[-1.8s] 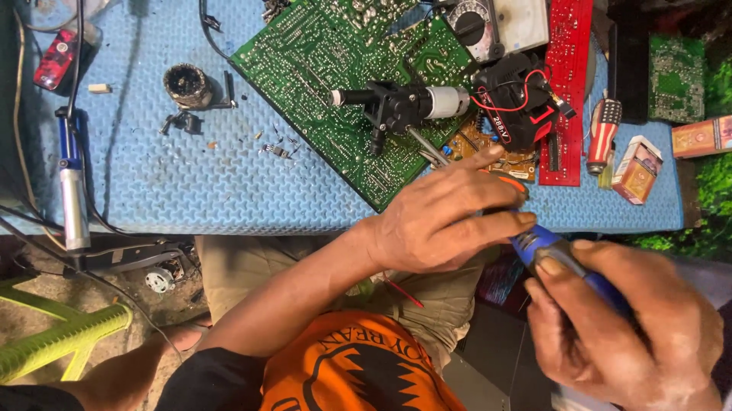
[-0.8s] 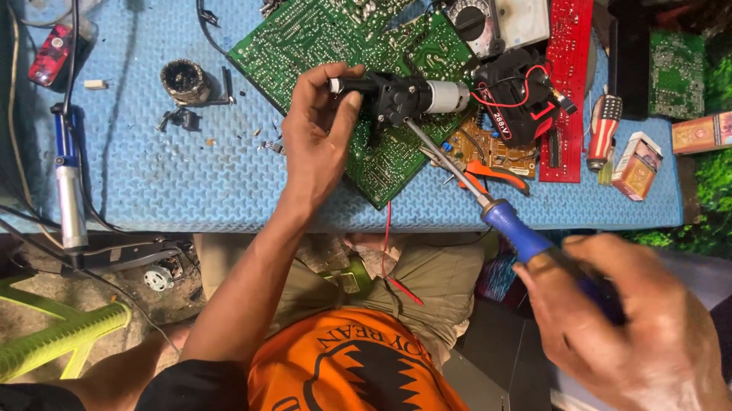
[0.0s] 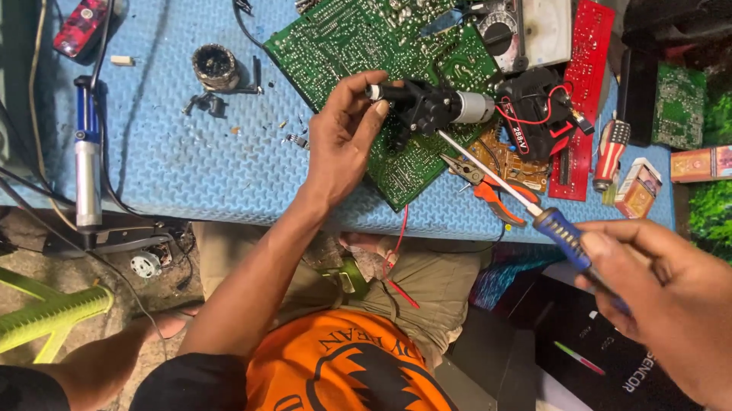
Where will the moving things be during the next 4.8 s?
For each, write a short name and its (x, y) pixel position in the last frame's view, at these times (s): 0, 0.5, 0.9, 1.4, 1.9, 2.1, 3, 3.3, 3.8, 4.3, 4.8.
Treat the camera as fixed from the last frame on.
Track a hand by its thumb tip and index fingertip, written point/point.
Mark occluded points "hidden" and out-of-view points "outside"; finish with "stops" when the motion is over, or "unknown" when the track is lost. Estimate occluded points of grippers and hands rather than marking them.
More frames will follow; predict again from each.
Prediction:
blue-handled screwdriver: (547, 220) (551, 212) (545, 216) (549, 209) (545, 208) (530, 217) (600, 252) (618, 249) (608, 257) (588, 267) (580, 264)
left hand: (384, 104)/(385, 78) (382, 102)/(384, 79) (383, 104)/(383, 79) (384, 103)/(384, 78) (382, 103)/(381, 76) (381, 103)/(380, 79) (484, 201)/(468, 196) (460, 198)/(462, 193) (479, 192)/(467, 191) (423, 160)/(428, 146) (423, 165)/(429, 154)
right hand: (587, 239)/(574, 228) (584, 226)/(566, 271) (557, 242)/(572, 208) (579, 234)/(568, 213) (574, 248)/(577, 213) (578, 268)/(549, 222) (615, 310)/(626, 256) (631, 299)/(649, 256) (618, 309)/(641, 264) (617, 327)/(627, 275) (605, 315)/(616, 269)

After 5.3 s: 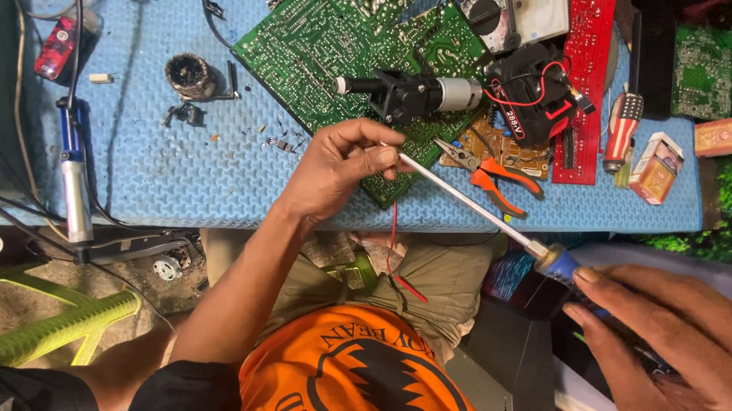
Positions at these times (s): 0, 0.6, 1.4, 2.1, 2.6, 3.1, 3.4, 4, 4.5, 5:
blue-handled screwdriver: (551, 260) (564, 230) (536, 194) (550, 180) (557, 172) (548, 181) (553, 172) (539, 186) (542, 231) (532, 263)
black pump with silver motor: (414, 95) (414, 95) (412, 95) (411, 97) (410, 98) (412, 98) (410, 99) (412, 100) (412, 104) (421, 111)
small silver screw: (398, 154) (408, 101) (386, 90) (395, 91) (399, 92) (395, 96) (397, 95) (394, 97) (407, 110) (421, 131)
left hand: (396, 160)/(404, 148) (420, 138)/(445, 119) (356, 110)/(330, 71) (350, 100)/(352, 75) (351, 104)/(352, 77) (352, 106)/(353, 77) (353, 106)/(354, 77) (353, 109)/(355, 79) (366, 114)/(370, 92) (412, 139)/(381, 106)
right hand: (572, 310)/(580, 272) (592, 279)/(593, 250) (566, 230)/(566, 215) unknown

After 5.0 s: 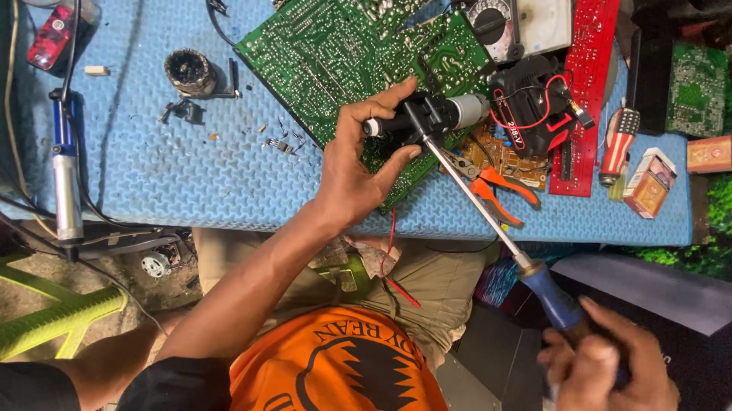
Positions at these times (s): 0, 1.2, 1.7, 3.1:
blue-handled screwdriver: (532, 274) (502, 280) stops
black pump with silver motor: (427, 118) (434, 126) (433, 126) (438, 129)
small silver screw: (426, 137) (431, 157) (427, 154) (430, 159)
left hand: (419, 146)/(390, 112) (427, 164)/(414, 107) (426, 157)/(374, 70) (428, 166)/(415, 112)
right hand: (561, 336)/(589, 296) (530, 309)/(493, 309) (517, 318)/(507, 291) (502, 313)/(520, 294)

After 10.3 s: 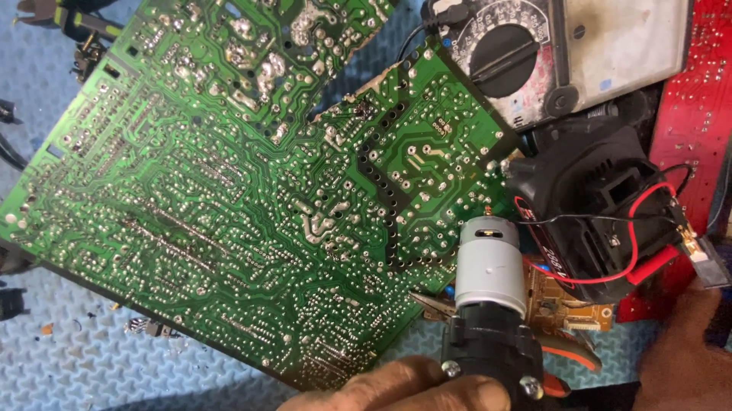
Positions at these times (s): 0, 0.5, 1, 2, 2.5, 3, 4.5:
blue-handled screwdriver: hidden (730, 283) hidden hidden (701, 270) outside (549, 248)
black pump with silver motor: hidden (508, 335) (510, 323) (503, 319) (490, 398) (398, 241) (445, 320)
right hand: (713, 289)/(689, 348) (716, 283)/outside (716, 285)/(688, 346) (721, 292)/(723, 335) (680, 277)/outside (729, 295)/outside (470, 318)/(561, 304)

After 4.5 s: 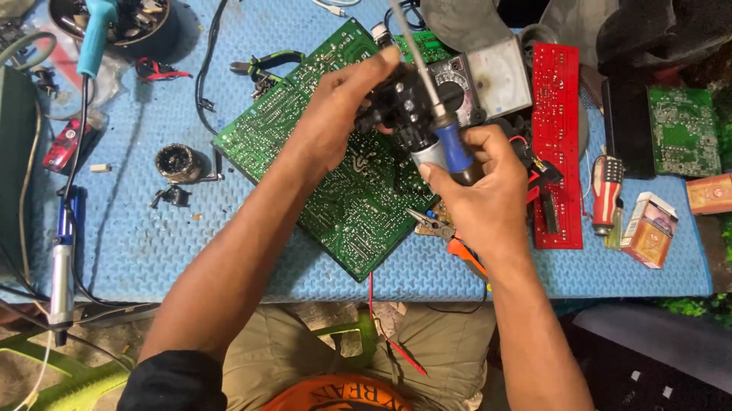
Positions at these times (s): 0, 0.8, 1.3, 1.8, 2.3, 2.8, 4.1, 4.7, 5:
blue-handled screwdriver: (445, 123) (519, 227) (441, 270) (437, 268) (435, 251) stops
black and red battery pack: (524, 160) (524, 160) (499, 164) (492, 163) stops
left hand: (400, 66)/(405, 96) (387, 65)/(367, 63) (404, 76)/(415, 82) (385, 72)/(391, 71) (376, 74)/(389, 80) (380, 78)/(396, 80) (379, 76)/(397, 80) (382, 75)/(398, 77) (379, 77)/(397, 84)
right hand: (423, 166)/(454, 149) (469, 252)/(497, 236) (447, 316)/(460, 283) (440, 311)/(456, 280) (443, 296)/(457, 264) stops

